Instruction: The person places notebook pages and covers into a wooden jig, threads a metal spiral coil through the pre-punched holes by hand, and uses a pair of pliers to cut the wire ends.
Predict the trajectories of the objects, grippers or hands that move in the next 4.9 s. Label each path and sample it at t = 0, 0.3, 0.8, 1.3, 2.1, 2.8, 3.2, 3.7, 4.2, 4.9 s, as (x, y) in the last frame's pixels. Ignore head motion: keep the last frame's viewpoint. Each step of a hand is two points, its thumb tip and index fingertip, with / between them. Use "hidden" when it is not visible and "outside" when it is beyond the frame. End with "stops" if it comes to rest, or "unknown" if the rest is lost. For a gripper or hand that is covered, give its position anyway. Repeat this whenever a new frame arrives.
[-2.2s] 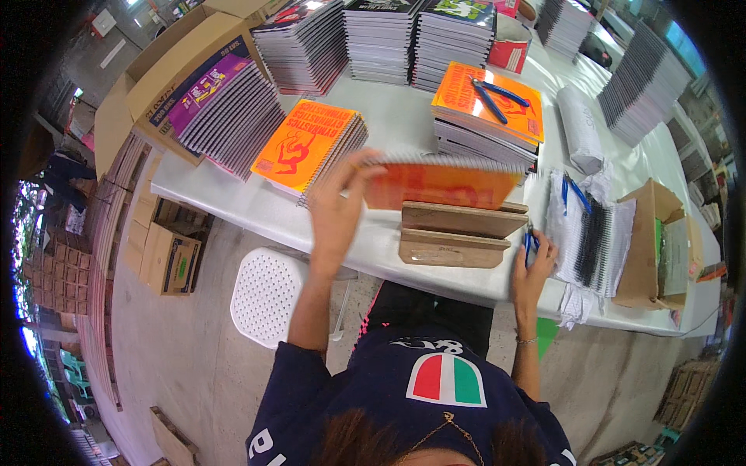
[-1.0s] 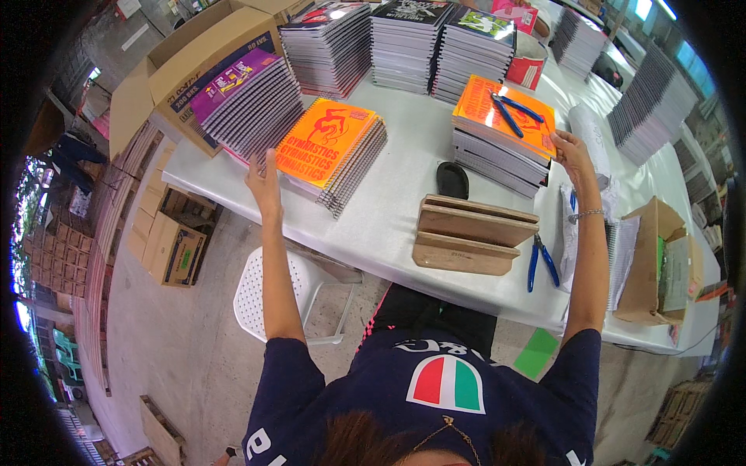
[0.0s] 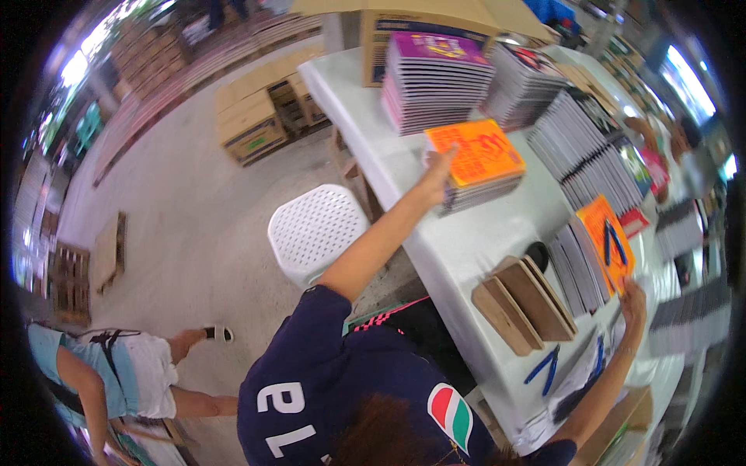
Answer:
orange gymnastics notebook: hidden hidden hidden (660, 249) (548, 295) (519, 253) (516, 257) (540, 271) stops
metal spiral coil: hidden hidden hidden hidden hidden hidden (597, 407) (619, 389) (602, 402) (567, 331)
left hand: (458, 144)/(458, 143) (461, 163)/(425, 137) (450, 164)/(422, 137) (457, 150)/(429, 110) (513, 255)/(514, 224) (516, 200)/(521, 189) (512, 193)/(517, 199) (542, 285)/(555, 266) (548, 327)/(566, 301) (552, 322)/(555, 310)
right hand: (628, 276)/(624, 275) (628, 277)/(625, 274) (624, 275)/(621, 274) (648, 288)/(654, 289) (563, 336)/(570, 329) (560, 417)/(561, 422) (580, 427)/(582, 427) (611, 406)/(613, 407) (607, 423)/(613, 423) (565, 334)/(568, 324)

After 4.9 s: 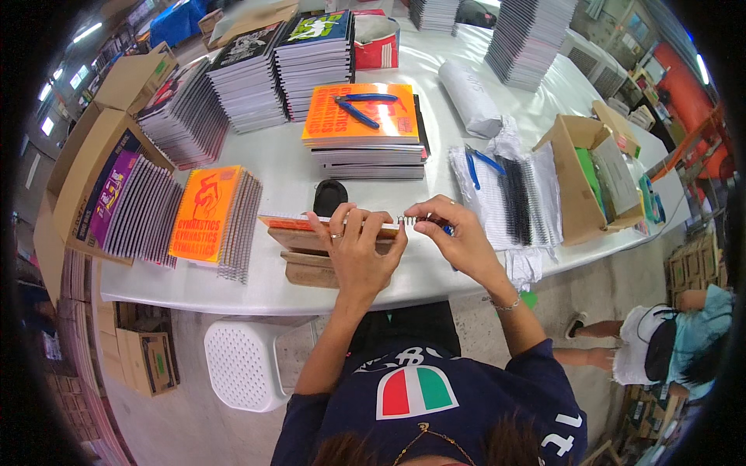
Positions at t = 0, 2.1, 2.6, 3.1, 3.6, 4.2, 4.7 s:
black oval rubber pad: (331, 197) (415, 227) (389, 223) (390, 228) (376, 260) (364, 236) (344, 192)
metal spiral coil: (417, 220) (442, 251) (420, 268) (411, 267) (423, 277) (405, 257) (378, 234)
left hand: (399, 229)/(387, 222) (376, 242)/(350, 226) (356, 244)/(339, 223) (363, 242)/(335, 215) (359, 243)/(327, 211) (356, 238)/(307, 205) (337, 234)/(295, 198)
right hand: (419, 225)/(411, 214) (447, 221)/(432, 212) (416, 240)/(415, 225) (434, 248)/(429, 230) (416, 280)/(412, 261) (381, 235)/(384, 222) (366, 205)/(370, 194)

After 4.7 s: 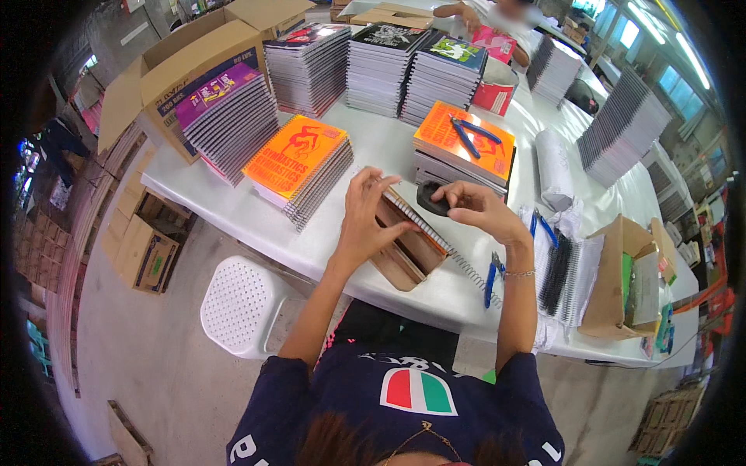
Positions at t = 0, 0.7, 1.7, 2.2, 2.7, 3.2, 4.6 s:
orange gymnastics notebook: (408, 221) (401, 220) (402, 217) (403, 225) (407, 213) (426, 216) (437, 216)
blue-handled cutting pliers: (494, 277) (494, 277) (494, 277) (494, 277) (494, 277) (494, 277) (386, 238)
black oval rubber pad: (435, 198) (418, 210) (388, 193) (387, 188) (418, 203) stops
slotted wooden jig: (401, 242) (394, 245) (398, 244) (397, 250) (400, 249) (425, 250) (424, 246)
metal spiral coil: (445, 245) (435, 243) (429, 236) (417, 228) (411, 206) (427, 209) (443, 210)
left hand: (406, 231)/(391, 182) (394, 214)/(372, 173) (387, 203)/(374, 174) (389, 202)/(371, 167) (388, 196)/(371, 172) (380, 211)/(365, 186) (377, 213)/(388, 201)
right hand: (448, 217)/(454, 210) (434, 224)/(439, 214) (414, 217)/(419, 204) (408, 197)/(413, 189) (433, 202)/(435, 184) (507, 295)/(514, 286) (383, 260)/(400, 229)

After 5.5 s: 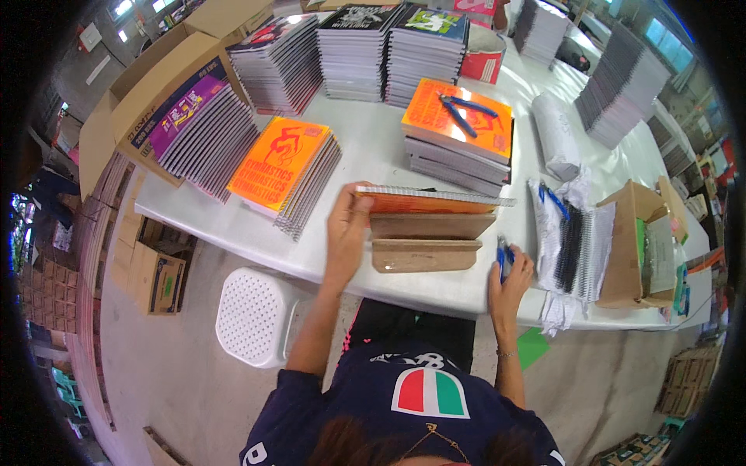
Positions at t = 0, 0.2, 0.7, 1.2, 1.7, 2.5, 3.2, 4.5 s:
orange gymnastics notebook: (429, 202) (343, 160) (289, 168) (284, 159) stops
orange gymnastics notebook: hidden hidden hidden hidden hidden (509, 82) (502, 200) (410, 209)
metal spiral coil: (434, 193) (354, 132) hidden hidden hidden hidden hidden hidden
left hand: (367, 196)/(371, 191) (273, 109)/(282, 97) (321, 121)/(323, 113) (280, 143)/(269, 127) (276, 144)/(268, 129) (327, 174)/(306, 136) (373, 212)/(360, 182) (338, 177)/(355, 160)
right hand: (499, 265)/(514, 247) (498, 265)/(510, 247) (505, 259)/(515, 242) (523, 138)/(527, 130) (507, 127)/(508, 126) (545, 114)/(552, 109) (533, 215)/(543, 199) (606, 275)/(609, 264)

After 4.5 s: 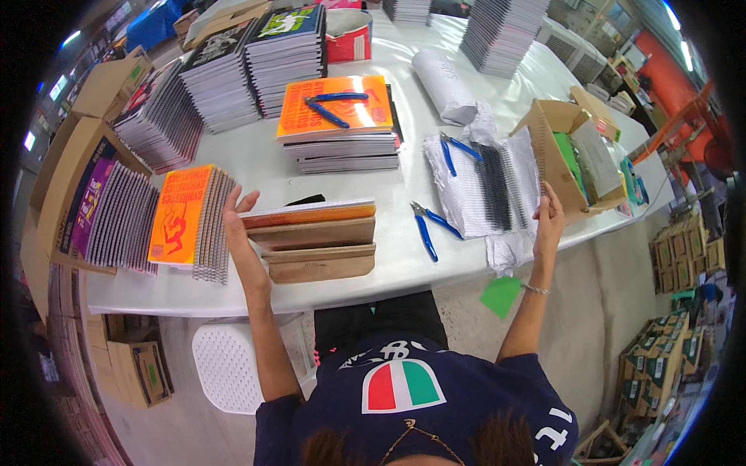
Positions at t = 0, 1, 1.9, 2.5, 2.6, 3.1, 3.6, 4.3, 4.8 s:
orange gymnastics notebook: (308, 214) (309, 220) (309, 218) (302, 220) (300, 222) (302, 201) (301, 203) (301, 208) (302, 209)
black oval rubber pad: (307, 200) (307, 200) (307, 200) (293, 209) (298, 203) (327, 193) (363, 190) (372, 231) (349, 223)
slotted wooden jig: (317, 248) (317, 248) (317, 248) (289, 255) (287, 256) (289, 246) (287, 249) (291, 255) (289, 257)
metal spiral coil: hidden (390, 206) (392, 209) (401, 224) (403, 228) (415, 243) (415, 240) (414, 250) (404, 245)
left hand: (227, 214)/(241, 190) (375, 220)/(364, 213) (376, 215)/(368, 203) (386, 233)/(375, 219) (386, 234)/(375, 217) (378, 234)/(368, 215) (374, 232)/(366, 213) (351, 231)/(333, 209) (344, 229)/(331, 192)
right hand: (542, 197)/(541, 186) (392, 210)/(384, 200) (389, 216)/(390, 206) (340, 223)/(318, 206) (338, 226)/(320, 211) (359, 210)/(343, 193) (384, 218)/(374, 198) (393, 208)/(405, 212) (357, 192)/(378, 194)

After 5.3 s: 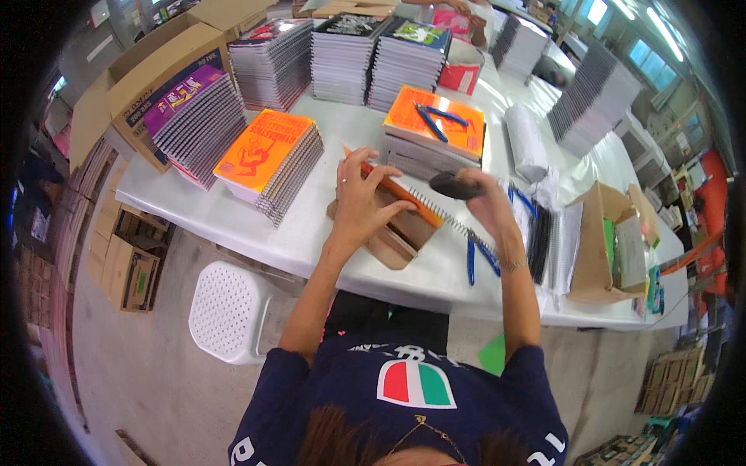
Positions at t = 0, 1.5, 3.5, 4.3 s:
black oval rubber pad: (456, 185) (432, 195) (396, 157) (387, 150)
metal spiral coil: (452, 221) (435, 207) (419, 203) (409, 196)
left hand: (410, 206)/(395, 174) (380, 177)/(355, 138) (358, 167)/(349, 141) (355, 165)/(348, 146)
right hand: (470, 169)/(462, 179) (422, 207)/(416, 199) (407, 171)/(405, 167) (393, 155)/(393, 160)

